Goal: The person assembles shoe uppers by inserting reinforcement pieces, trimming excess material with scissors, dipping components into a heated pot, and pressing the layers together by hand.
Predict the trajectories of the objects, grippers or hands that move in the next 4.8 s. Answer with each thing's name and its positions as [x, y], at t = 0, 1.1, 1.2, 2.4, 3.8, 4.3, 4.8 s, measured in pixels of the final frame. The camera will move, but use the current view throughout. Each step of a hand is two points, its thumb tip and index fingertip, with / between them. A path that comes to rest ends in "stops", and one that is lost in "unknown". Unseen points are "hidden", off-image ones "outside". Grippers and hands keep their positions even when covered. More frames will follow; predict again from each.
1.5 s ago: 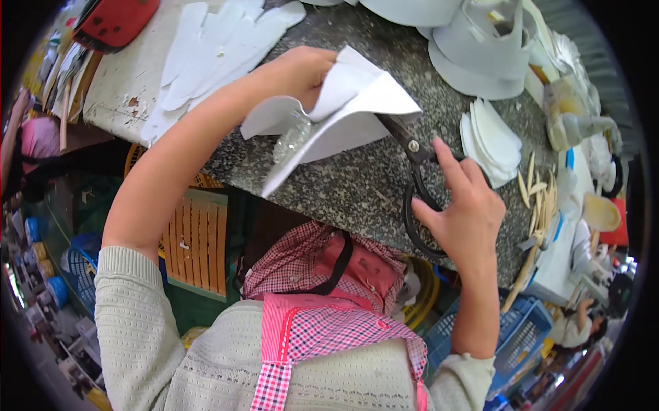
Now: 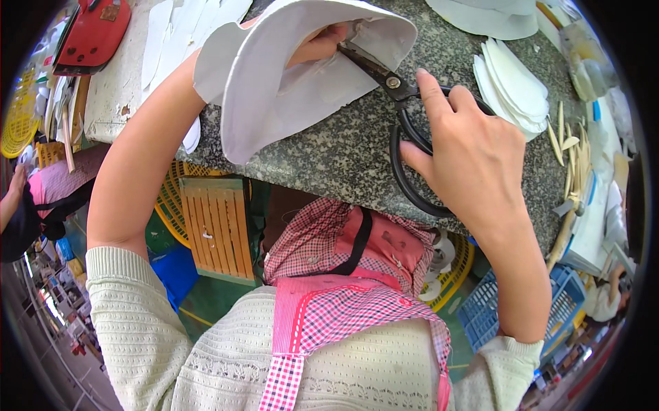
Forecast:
white shoe upper with rhinestone bow: [299, 77] [293, 96] [293, 96] outside [399, 35] [456, 55] [426, 22]
black-handled scissors: [407, 108] [606, 214] [610, 220] hidden [590, 216] stops
left hand: [334, 44]/[353, 31] [137, 82]/[145, 89] [178, 243]/[192, 239] unknown
right hand: [417, 146]/[432, 81] [589, 207]/[606, 203] [591, 206]/[604, 206] [378, 45]/[372, 15] [491, 95]/[420, 28] [508, 148]/[474, 84] [443, 109]/[440, 55]

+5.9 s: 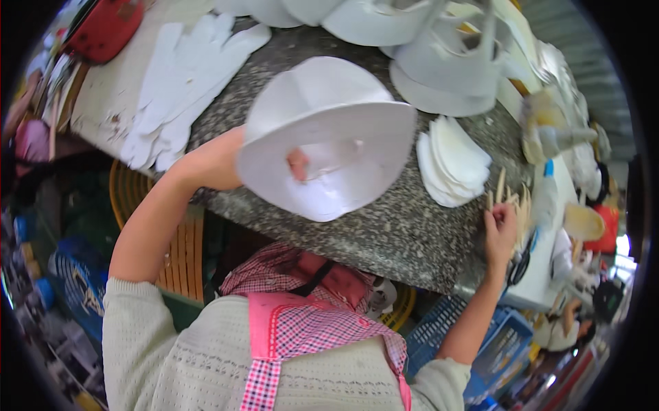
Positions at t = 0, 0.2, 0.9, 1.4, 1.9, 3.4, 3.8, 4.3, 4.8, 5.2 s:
white shoe upper with rhinestone bow: [324, 139] [335, 149] [290, 165] [299, 168] [306, 168] [333, 138] [336, 135] [336, 133] [341, 130] [380, 158]
thin beige pointed strip: [490, 202] [467, 200] [283, 189] hidden hidden [320, 164] [325, 160] hidden hidden hidden
left hand: [278, 180]/[292, 174] [280, 177]/[297, 170] [256, 210]/[274, 188] [258, 202]/[275, 185] [265, 208]/[285, 186] [292, 205]/[313, 167] [292, 203]/[316, 165] [290, 201]/[312, 168] [282, 187]/[308, 158] [341, 222]/[356, 167]
right hand: [488, 211]/[494, 212] [506, 229]/[511, 230] [316, 186]/[311, 178] [324, 182]/[323, 174] [325, 179]/[327, 168] [333, 163]/[338, 147] [337, 174]/[338, 159] [335, 178]/[332, 153] [337, 186]/[339, 157] [403, 209]/[401, 150]

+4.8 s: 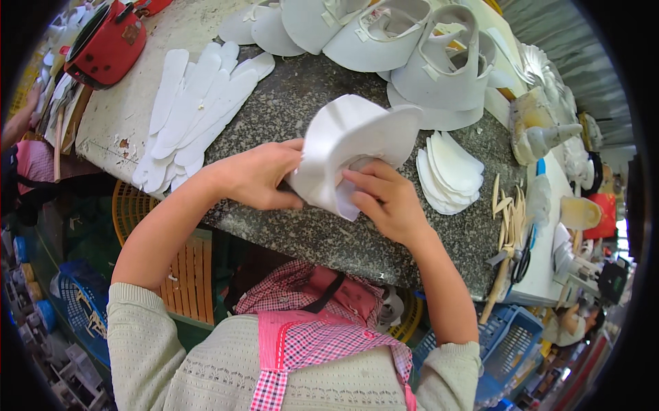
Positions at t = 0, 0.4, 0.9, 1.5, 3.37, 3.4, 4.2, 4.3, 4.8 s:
white shoe upper with rhinestone bow: [352, 152] [392, 177] [412, 209] [416, 196] [382, 180] [381, 180] [384, 193] [370, 199] [376, 194]
left hand: [299, 206]/[323, 179] [362, 234]/[372, 185] [393, 258]/[398, 211] [387, 222]/[384, 205] [340, 218]/[333, 210] [340, 216]/[333, 208] [333, 249]/[340, 231] [328, 242]/[333, 227] [343, 242]/[347, 221]
right hand: [350, 204]/[351, 176] [413, 220]/[407, 168] [435, 222]/[426, 171] [443, 205]/[436, 160] [374, 206]/[398, 171] [372, 207]/[396, 171] [366, 223]/[400, 182] [384, 218]/[399, 178] [387, 217]/[410, 183]

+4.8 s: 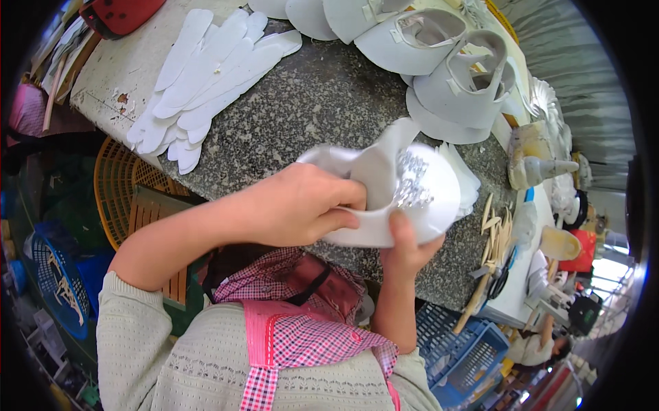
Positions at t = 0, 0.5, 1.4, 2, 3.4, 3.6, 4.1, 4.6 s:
white shoe upper with rhinestone bow: [386, 190] [369, 166] [379, 178] [368, 191] [371, 221] [388, 213] [395, 211] [377, 274]
left hand: [348, 232]/[355, 212] [335, 218]/[344, 208] [339, 229]/[347, 205] [345, 231]/[358, 204] [404, 195]/[389, 208] [403, 184]/[400, 171] [380, 232]/[390, 212] [369, 284]/[378, 263]
right hand: [393, 214]/[418, 185] [416, 219]/[405, 176] [410, 208]/[415, 180] [399, 215]/[373, 186] [394, 256]/[401, 207] [407, 245]/[412, 207] [408, 257]/[407, 223] [391, 295]/[405, 263]

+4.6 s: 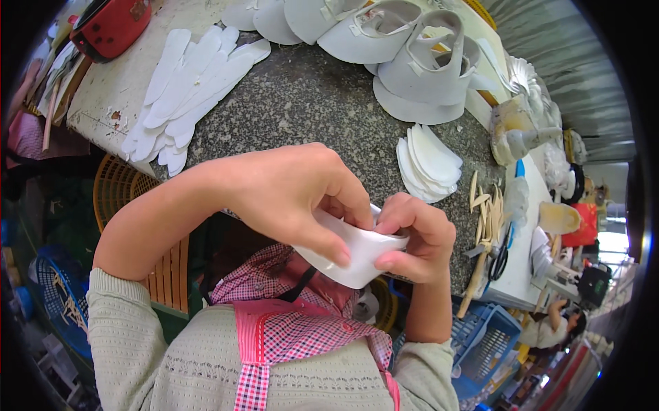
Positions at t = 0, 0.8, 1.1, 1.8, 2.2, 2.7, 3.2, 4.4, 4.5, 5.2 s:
white shoe upper with rhinestone bow: [352, 247] [341, 132] [342, 138] [392, 123] [360, 128] [350, 102] [350, 118] [356, 107] [356, 106] [360, 98]
left hand: [344, 255]/[352, 236] [330, 197]/[331, 183] [333, 197]/[332, 182] [342, 171]/[361, 157] [295, 183]/[302, 157] [334, 151]/[324, 146] [325, 143]/[329, 142] [325, 133]/[328, 130] stops
right hand: [370, 267]/[381, 235] [354, 203]/[366, 186] [350, 203]/[361, 188] [336, 164]/[341, 141] [346, 173]/[350, 156] [350, 151]/[355, 141] [344, 188]/[349, 165] [355, 143]/[355, 138] [352, 141]/[352, 138] [337, 140]/[339, 133]

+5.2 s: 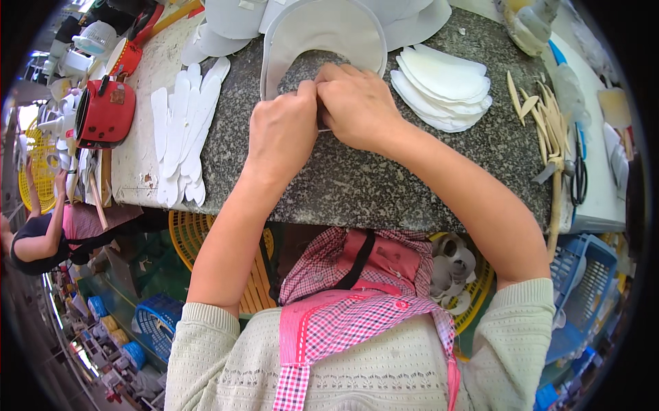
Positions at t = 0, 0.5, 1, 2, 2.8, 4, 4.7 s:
white shoe upper with rhinestone bow: [322, 57] [320, 58] [322, 57] [317, 59] [322, 64] [358, 136] [361, 167]
left hand: [304, 108]/[304, 102] [299, 117]/[301, 109] [302, 111]/[302, 109] [311, 112]/[307, 114] [311, 121]/[313, 118] [326, 156]/[333, 139] [329, 188]/[330, 150]
right hand: [327, 108]/[327, 99] [336, 105]/[335, 103] [333, 105]/[334, 101] [341, 156]/[326, 124] [340, 160]/[328, 130] [364, 159]/[350, 144] [348, 180]/[326, 133]

